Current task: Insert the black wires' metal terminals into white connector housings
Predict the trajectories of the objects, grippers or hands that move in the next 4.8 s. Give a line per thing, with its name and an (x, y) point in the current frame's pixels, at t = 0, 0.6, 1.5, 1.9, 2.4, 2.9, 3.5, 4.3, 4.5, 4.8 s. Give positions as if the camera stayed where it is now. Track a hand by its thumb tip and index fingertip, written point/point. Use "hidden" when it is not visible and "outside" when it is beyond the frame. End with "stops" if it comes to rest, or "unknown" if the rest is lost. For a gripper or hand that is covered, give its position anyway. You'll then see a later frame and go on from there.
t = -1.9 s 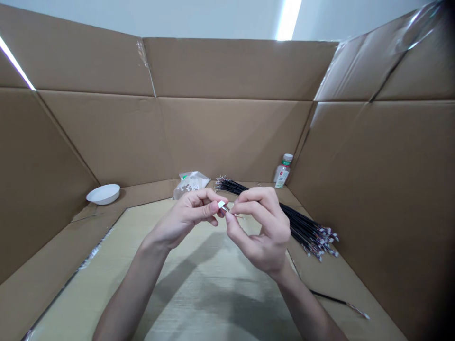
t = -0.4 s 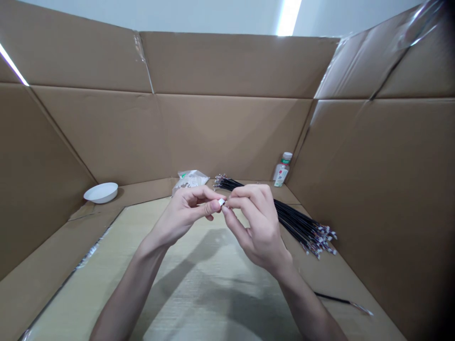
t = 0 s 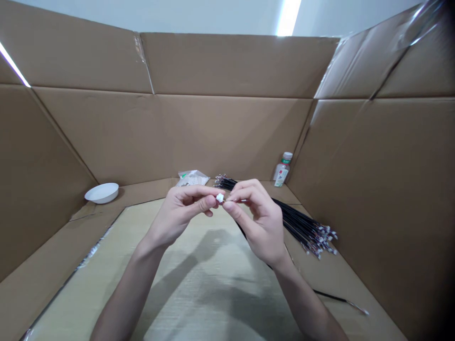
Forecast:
white connector housing: (220, 198) (220, 193) (212, 202) (212, 200) (210, 204) (208, 208) (210, 209) (211, 206) stops
black cable with metal terminals: (318, 292) (269, 278) (264, 267) (267, 275) (263, 268) (301, 280) (312, 292) stops
left hand: (221, 199)/(225, 197) (223, 195)/(225, 197) (210, 199)/(216, 193) (206, 193)/(212, 197) (215, 206)/(220, 206) (207, 197)/(214, 194) (210, 206)/(215, 201) (208, 206)/(211, 204) (209, 204)/(213, 202) (211, 199)/(211, 204)
right hand: (225, 203)/(229, 207) (227, 199)/(229, 204) (216, 209)/(220, 209) (217, 206)/(221, 208) (209, 216)/(214, 212) (213, 211)/(216, 215) (213, 210)/(215, 217) (210, 210)/(213, 214) (214, 209)/(214, 213) (218, 209)/(221, 218)

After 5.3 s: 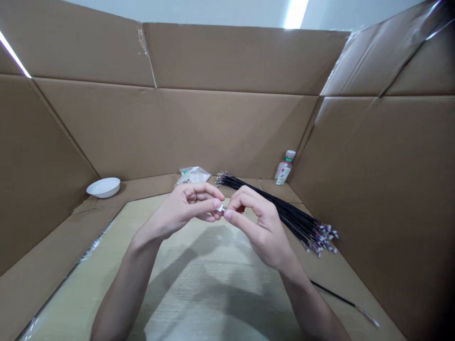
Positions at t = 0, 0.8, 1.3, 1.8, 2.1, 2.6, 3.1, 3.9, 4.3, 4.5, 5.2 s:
white connector housing: (220, 207) (223, 216) (223, 220) (224, 219) (225, 214) (226, 212) (226, 215) (227, 215) (227, 212) (225, 211) (221, 207)
black cable with metal terminals: (316, 284) (333, 292) (284, 282) (283, 280) (284, 278) (282, 281) (286, 276) (287, 278) (331, 293) (324, 289) (319, 290)
left hand: (225, 203)/(224, 204) (226, 212)/(230, 216) (227, 214)/(230, 221) (227, 214)/(230, 219) (230, 210)/(231, 217) (231, 206)/(231, 215) (232, 210)/(232, 219) (232, 210)/(233, 218) (234, 207)/(231, 215) (234, 208)/(229, 214) (227, 204)/(226, 207)
right hand: (225, 210)/(231, 222) (230, 218)/(239, 231) (232, 220)/(241, 232) (233, 221)/(238, 232) (233, 217)/(236, 229) (234, 213)/(237, 223) (234, 219)/(238, 227) (234, 218)/(238, 227) (233, 211)/(235, 222) (234, 210)/(234, 220) (228, 209)/(228, 213)

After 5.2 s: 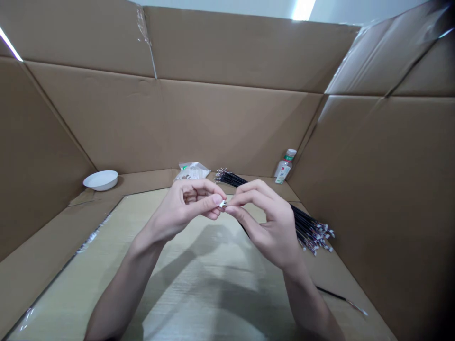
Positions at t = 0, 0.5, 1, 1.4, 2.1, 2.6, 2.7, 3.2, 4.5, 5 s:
white connector housing: (222, 204) (224, 205) (225, 204) (223, 207) (225, 188) (220, 196) (215, 205) (208, 219) (223, 203) (222, 204)
black cable with metal terminals: (320, 289) (280, 274) (278, 277) (278, 277) (273, 272) (272, 265) (274, 267) (318, 288) (283, 279) (282, 281)
left hand: (229, 200)/(228, 203) (228, 200)/(228, 201) (229, 200)/(230, 203) (234, 206)/(229, 206) (226, 189)/(230, 184) (219, 192)/(227, 193) (214, 188)/(224, 190) (216, 206)/(216, 211) (226, 200)/(226, 204) (226, 201)/(226, 204)
right hand: (229, 205)/(229, 210) (231, 210)/(231, 206) (234, 210)/(229, 216) (232, 210)/(227, 218) (233, 193)/(234, 187) (230, 200)/(229, 204) (224, 205)/(226, 211) (213, 212)/(218, 218) (235, 208)/(238, 220) (236, 208)/(238, 220)

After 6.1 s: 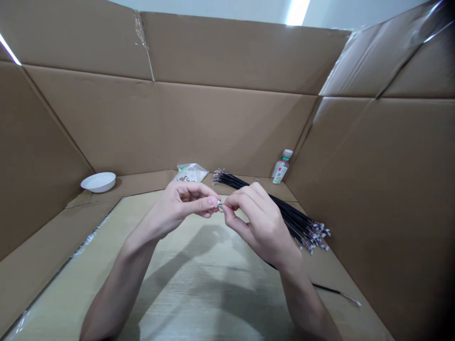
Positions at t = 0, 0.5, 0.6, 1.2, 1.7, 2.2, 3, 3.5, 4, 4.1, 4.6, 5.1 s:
white connector housing: (219, 204) (216, 205) (217, 205) (215, 197) (219, 189) (207, 209) (212, 198) (211, 196) (211, 191) stops
black cable with metal terminals: (274, 267) (311, 282) (310, 282) (271, 262) (267, 278) (267, 254) (312, 286) (314, 292) (311, 295) (312, 295) (300, 281) (304, 283)
left hand: (222, 202)/(221, 206) (223, 204)/(219, 208) (222, 204)/(219, 209) (218, 196)/(219, 197) (219, 190)/(222, 188) (216, 198)/(219, 189) (214, 198)/(214, 181) (211, 197)/(207, 171) (212, 192)/(195, 178) (212, 191)/(195, 177) (214, 191)/(193, 179) (213, 191)/(192, 180)
right hand: (226, 205)/(227, 216) (224, 206)/(221, 213) (223, 207)/(220, 214) (217, 213)/(221, 203) (226, 200)/(224, 194) (207, 223)/(216, 213) (213, 207)/(218, 202) (215, 203)/(216, 197) (215, 198)/(220, 195) (215, 198)/(221, 196) (213, 202)/(221, 200) (215, 202)/(221, 202)

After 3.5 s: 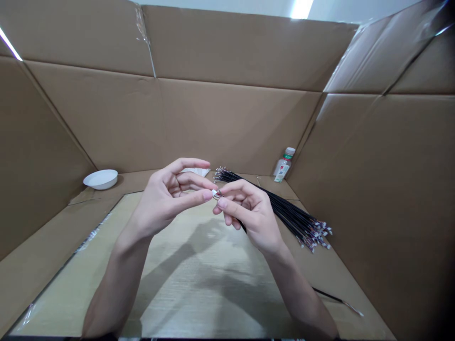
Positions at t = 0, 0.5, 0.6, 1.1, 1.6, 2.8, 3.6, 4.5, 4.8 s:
white connector housing: (213, 193) (213, 189) (212, 189) (215, 188) (214, 189) (218, 189) (226, 193) (231, 192) (233, 192)
black cable with metal terminals: (317, 290) (314, 293) (314, 293) (303, 279) (307, 281) (309, 285) (272, 267) (276, 263) (278, 264)
left hand: (213, 194)/(209, 169) (214, 189)/(196, 175) (214, 189)/(197, 174) (216, 188)/(195, 177) (215, 189)/(194, 177) (217, 184)/(217, 179) (230, 191)/(208, 177) (232, 188)/(203, 182) (233, 188)/(206, 183)
right hand: (217, 200)/(218, 195) (217, 196)/(222, 193) (217, 195)/(223, 193) (215, 199)/(223, 198) (217, 199)/(222, 200) (223, 188)/(223, 192) (232, 197)/(235, 209) (236, 192)/(240, 203) (238, 194)/(241, 204)

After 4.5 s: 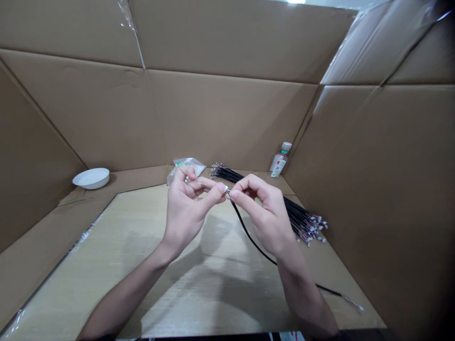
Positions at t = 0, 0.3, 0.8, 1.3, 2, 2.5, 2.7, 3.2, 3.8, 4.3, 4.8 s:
white connector housing: (225, 189) (227, 189) (228, 189) (221, 183) (217, 183) (217, 185) (221, 188) (224, 189) stops
black cable with metal terminals: (272, 261) (274, 262) (314, 276) (303, 275) (294, 273) (298, 271) (266, 262) (273, 254) (298, 261) (269, 259) (265, 252)
left hand: (227, 185)/(196, 179) (228, 185)/(199, 180) (228, 186)/(197, 185) (223, 180)/(195, 176) (214, 178)/(192, 176) (213, 180)/(186, 179) (217, 183)/(189, 180) (221, 185)/(195, 178) (222, 187)/(196, 182) (225, 190)/(210, 175) (224, 187)/(204, 174)
right hand: (231, 189)/(235, 200) (233, 191)/(236, 202) (235, 191)/(238, 202) (231, 187)/(230, 195) (230, 193)/(220, 188) (229, 194)/(218, 191) (226, 194)/(223, 187) (228, 192)/(227, 198) (228, 192)/(229, 202) (228, 201)/(233, 211) (223, 202)/(228, 203)

